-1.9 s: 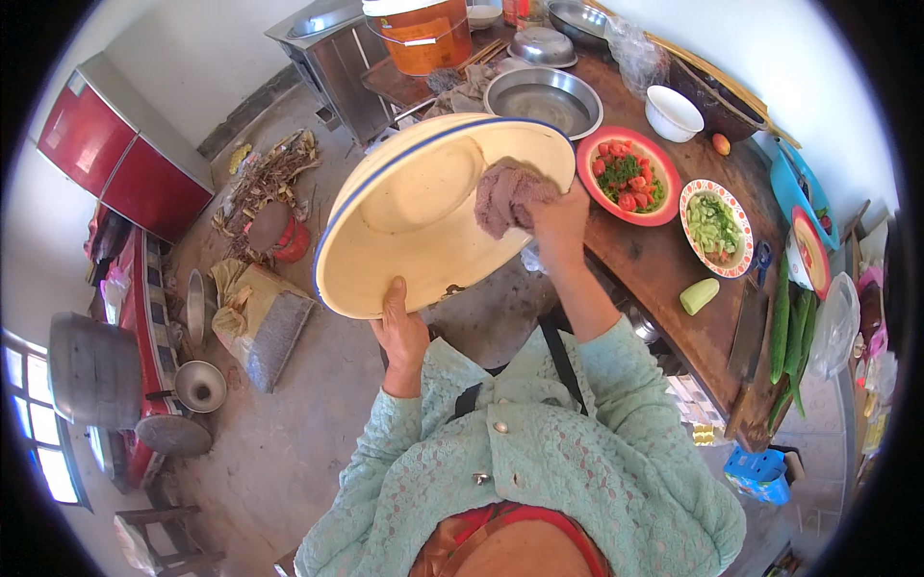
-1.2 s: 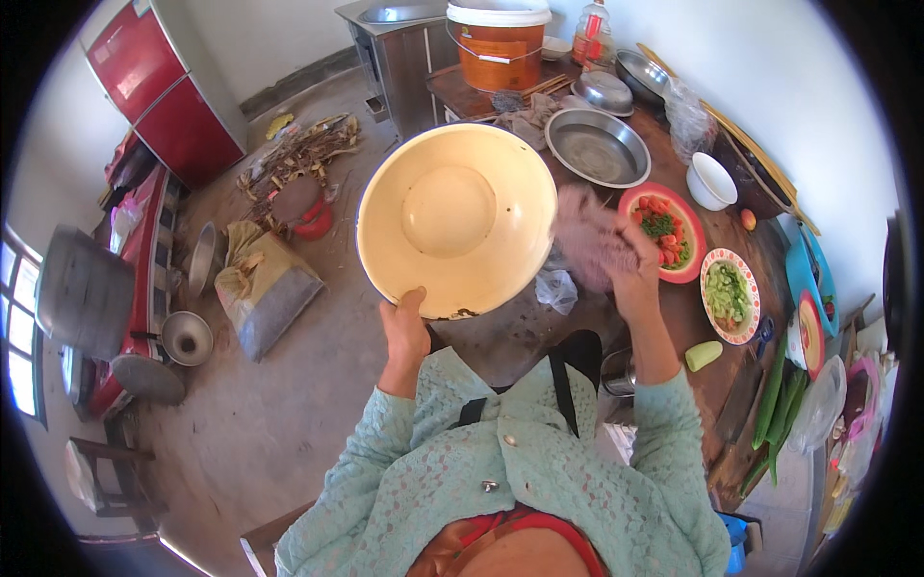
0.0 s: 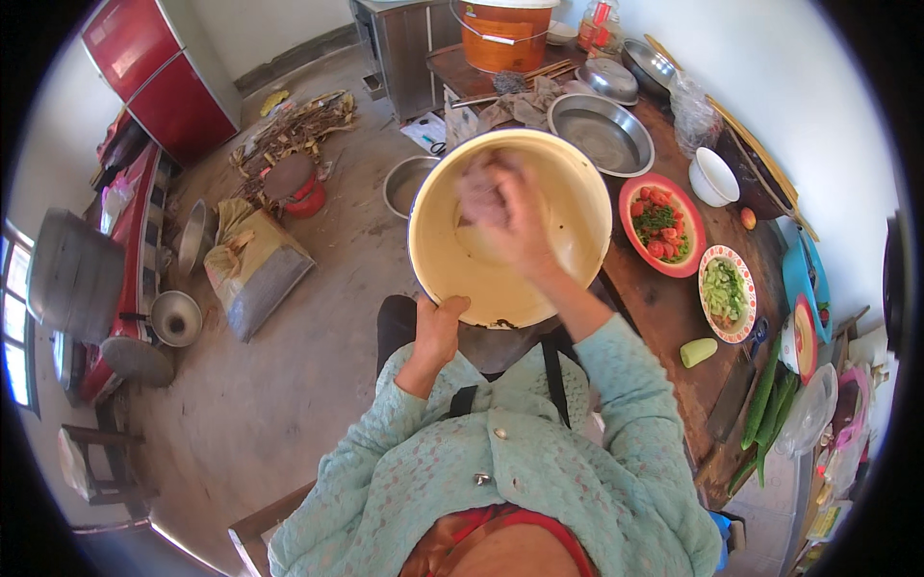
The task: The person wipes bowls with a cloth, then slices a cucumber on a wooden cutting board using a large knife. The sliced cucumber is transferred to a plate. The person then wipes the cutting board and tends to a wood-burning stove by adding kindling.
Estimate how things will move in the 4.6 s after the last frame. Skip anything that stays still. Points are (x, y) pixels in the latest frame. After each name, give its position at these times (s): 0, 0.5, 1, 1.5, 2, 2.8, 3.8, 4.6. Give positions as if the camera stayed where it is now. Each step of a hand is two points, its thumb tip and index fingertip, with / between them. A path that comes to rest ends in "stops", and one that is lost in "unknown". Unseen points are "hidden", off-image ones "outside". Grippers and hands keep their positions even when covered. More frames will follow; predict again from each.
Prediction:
yellow enamel basin: (508, 231) (500, 249) (493, 244) (485, 165) (627, 93) (673, 109) (665, 117) (671, 124)
pinkish-brown cloth: (487, 195) (506, 304) (520, 258) (584, 318) (622, 309) stops
left hand: (461, 298)/(464, 280) (446, 310)/(450, 290) (428, 293)/(432, 274) (439, 230)/(436, 210) (584, 111)/(584, 109) (657, 118)/(648, 115) (651, 122)/(642, 129) (698, 185)/(694, 182)
right hand: (477, 206)/(481, 173) (517, 316)/(510, 310) (527, 280)/(530, 270) (594, 331)/(597, 310) (620, 329)/(631, 313) (616, 332)/(626, 313) stops

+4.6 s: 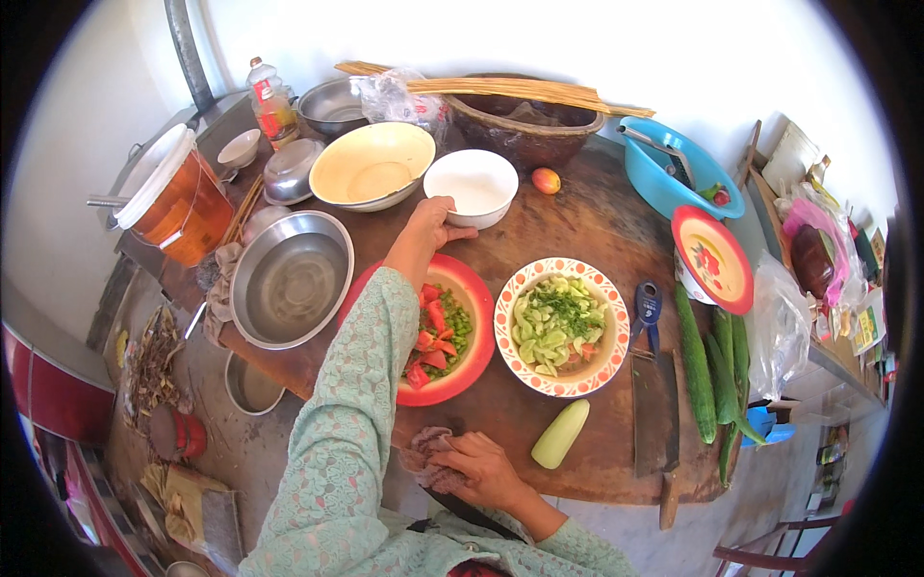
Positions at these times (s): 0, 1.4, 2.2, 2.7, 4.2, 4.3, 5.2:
pinkish-brown cloth: (429, 456) (458, 475) (327, 419) (292, 483) (254, 495) (277, 480) (312, 477)
white bowl: (471, 188) (240, 474) (267, 531) (245, 534) (270, 568) (278, 569) (223, 573)
left hand: (455, 202)/(454, 197) (254, 456)/(260, 401) (276, 497)/(267, 452) (267, 506)/(233, 465) (277, 509)/(251, 463) (281, 515)/(261, 463) (256, 533)/(211, 477)
right hand: (442, 483)/(436, 459) (485, 473)/(467, 450) (345, 469)/(334, 458) (288, 496)/(291, 472) (213, 442)/(193, 390) (249, 428)/(220, 370) (301, 466)/(275, 437)

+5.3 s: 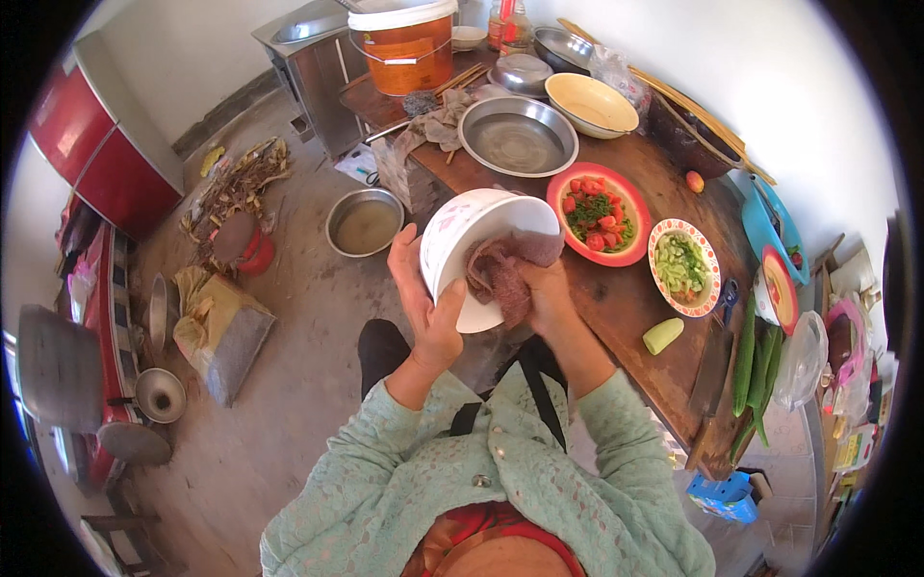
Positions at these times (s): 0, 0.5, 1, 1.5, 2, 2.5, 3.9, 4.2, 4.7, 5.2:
pinkish-brown cloth: (508, 270) (549, 274) (527, 247) (561, 282) (611, 363) (639, 408) (639, 408) (647, 408) (664, 422) (735, 429)
white bowl: (485, 257) (502, 272) (517, 303) (519, 274) (593, 203) (648, 164) (639, 155) (648, 154) (662, 160) (662, 160)
left hand: (461, 285)/(410, 227) (494, 326)/(440, 248) (496, 300)/(477, 235) (503, 317)/(457, 253) (567, 195)/(554, 164) (643, 142)/(626, 144) (632, 136)/(618, 143) (642, 145)/(623, 144) (655, 311)/(652, 301) (652, 352)/(651, 322)
right hand: (507, 259)/(505, 230) (518, 259)/(524, 221) (529, 235)/(536, 227) (511, 267)/(517, 247) (549, 363)/(540, 348) (589, 417)/(582, 408) (594, 436)/(590, 425) (598, 431)/(593, 420) (610, 429)/(604, 415) (662, 440)/(665, 425)

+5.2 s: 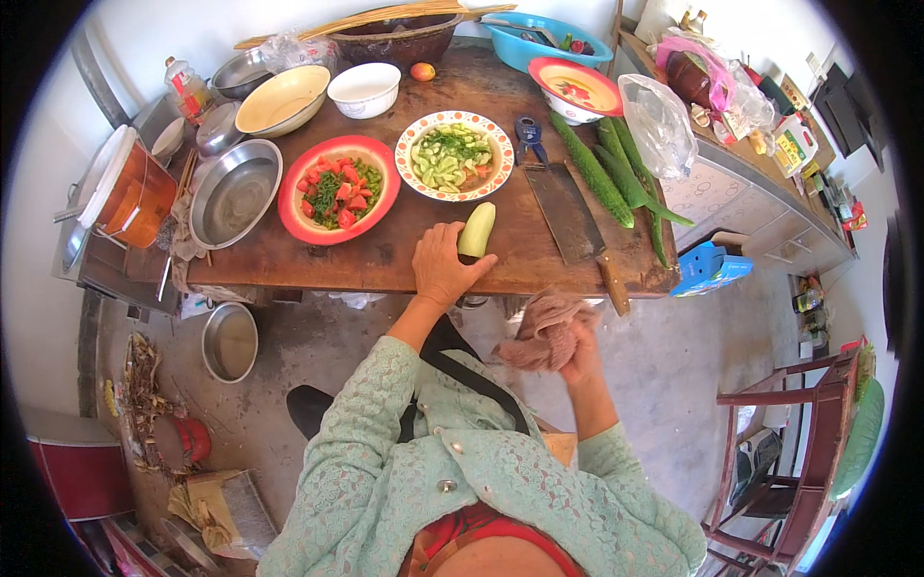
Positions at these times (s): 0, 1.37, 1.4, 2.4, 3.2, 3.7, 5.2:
pinkish-brown cloth: (546, 330) (617, 241) (618, 242) (610, 248) stops
peeled cucumber piece: (476, 229) (475, 228) (476, 229) (476, 230) (475, 234) (471, 234) (322, 233)
cleaver with wooden handle: (569, 221) (569, 221) (569, 221) (548, 186) (586, 226) (629, 192) (548, 241)
left hand: (487, 253)/(462, 230) (482, 255)/(461, 231) (482, 254)/(462, 231) (483, 254)/(462, 232) (445, 202)/(442, 213) (470, 220)/(456, 214) (320, 254)/(313, 220)
right hand: (569, 316)/(564, 297) (595, 276)/(609, 249) (595, 276)/(609, 247) (566, 238)/(559, 230) (566, 319)/(579, 275) (593, 294)/(632, 253) (547, 330)/(557, 291)

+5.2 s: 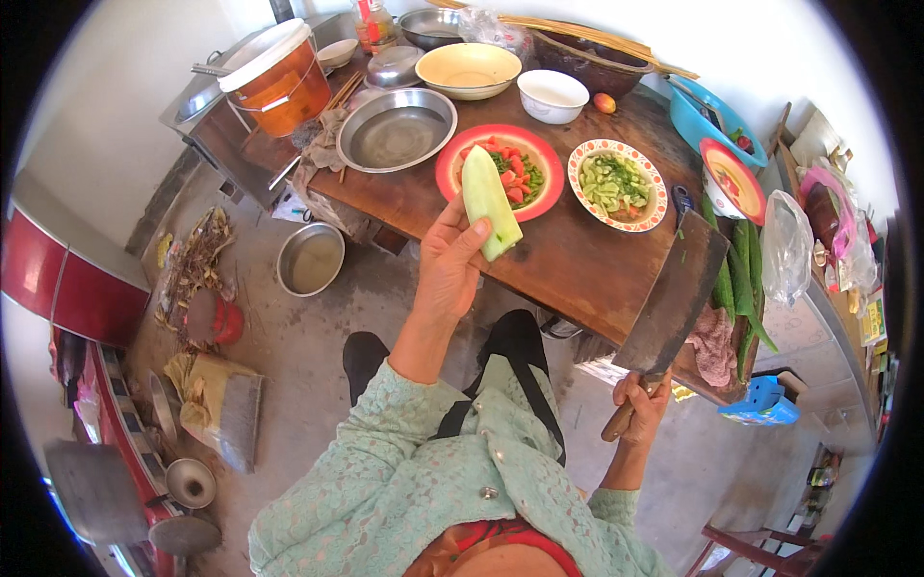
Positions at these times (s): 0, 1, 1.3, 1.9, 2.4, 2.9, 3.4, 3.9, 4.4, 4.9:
peeled cucumber piece: (489, 202) (564, 251) (561, 253) (562, 257) (529, 237) (407, 137) (423, 138) (418, 136) (416, 139) (409, 151)
cleaver with wooden handle: (671, 306) (659, 293) (665, 264) (658, 256) (672, 260) (679, 264) stops
left hand: (487, 218)/(487, 185) (573, 265)/(564, 237) (569, 266)/(562, 237) (568, 268)/(561, 240) (526, 251)/(519, 214) (403, 147)/(396, 142) (426, 153)/(405, 143) (418, 146)/(411, 134) stops
right hand: (632, 385)/(654, 355) (636, 364)/(649, 340) (640, 329)/(655, 309) (634, 323)/(647, 300) (647, 322)/(660, 300) (650, 322)/(664, 300) (655, 321)/(667, 304) stops

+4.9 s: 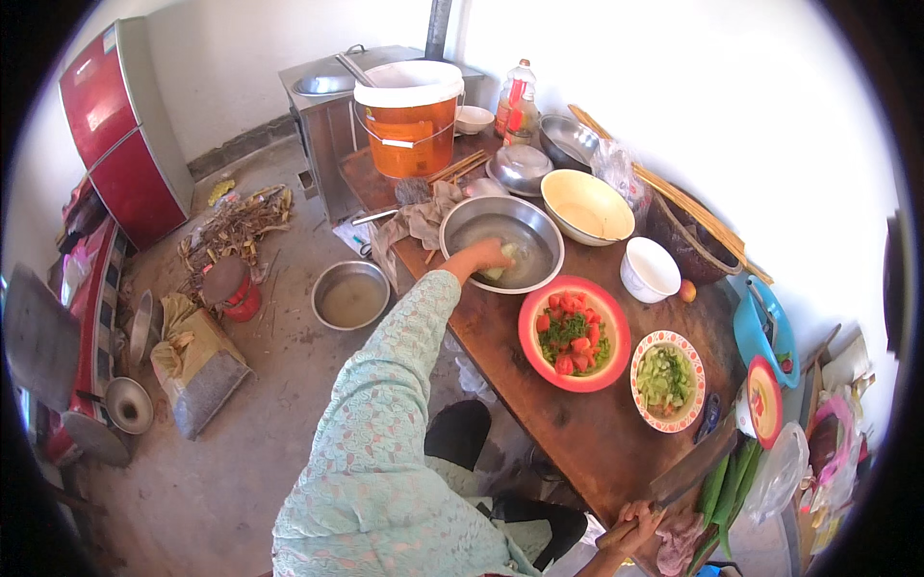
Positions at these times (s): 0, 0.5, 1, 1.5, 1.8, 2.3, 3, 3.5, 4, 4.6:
peeled cucumber piece: (501, 260) (506, 252) (499, 248) (491, 253) (494, 251) (504, 237) (494, 232) (502, 232) (615, 418) (613, 439)
cleaver with wooden handle: (689, 466) (690, 469) (689, 467) (689, 470) (690, 471) (690, 470) (689, 469) (683, 467) (674, 463) (649, 468)
left hand: (509, 264)/(503, 248) (503, 265)/(496, 246) (501, 265)/(494, 244) (503, 258)/(490, 244) (494, 266)/(487, 243) (507, 236)/(499, 220) (496, 221)/(496, 221) (509, 237)/(497, 214) (618, 413)/(617, 390) (615, 436)/(617, 422)
right hand: (646, 507)/(656, 503) (645, 509)/(659, 498) (644, 508)/(659, 498) (643, 509)/(660, 498) (644, 509)/(660, 498) (644, 509)/(660, 498) (645, 508)/(659, 498) (639, 509)/(655, 496) (636, 510)/(648, 499) (625, 531)/(662, 500)

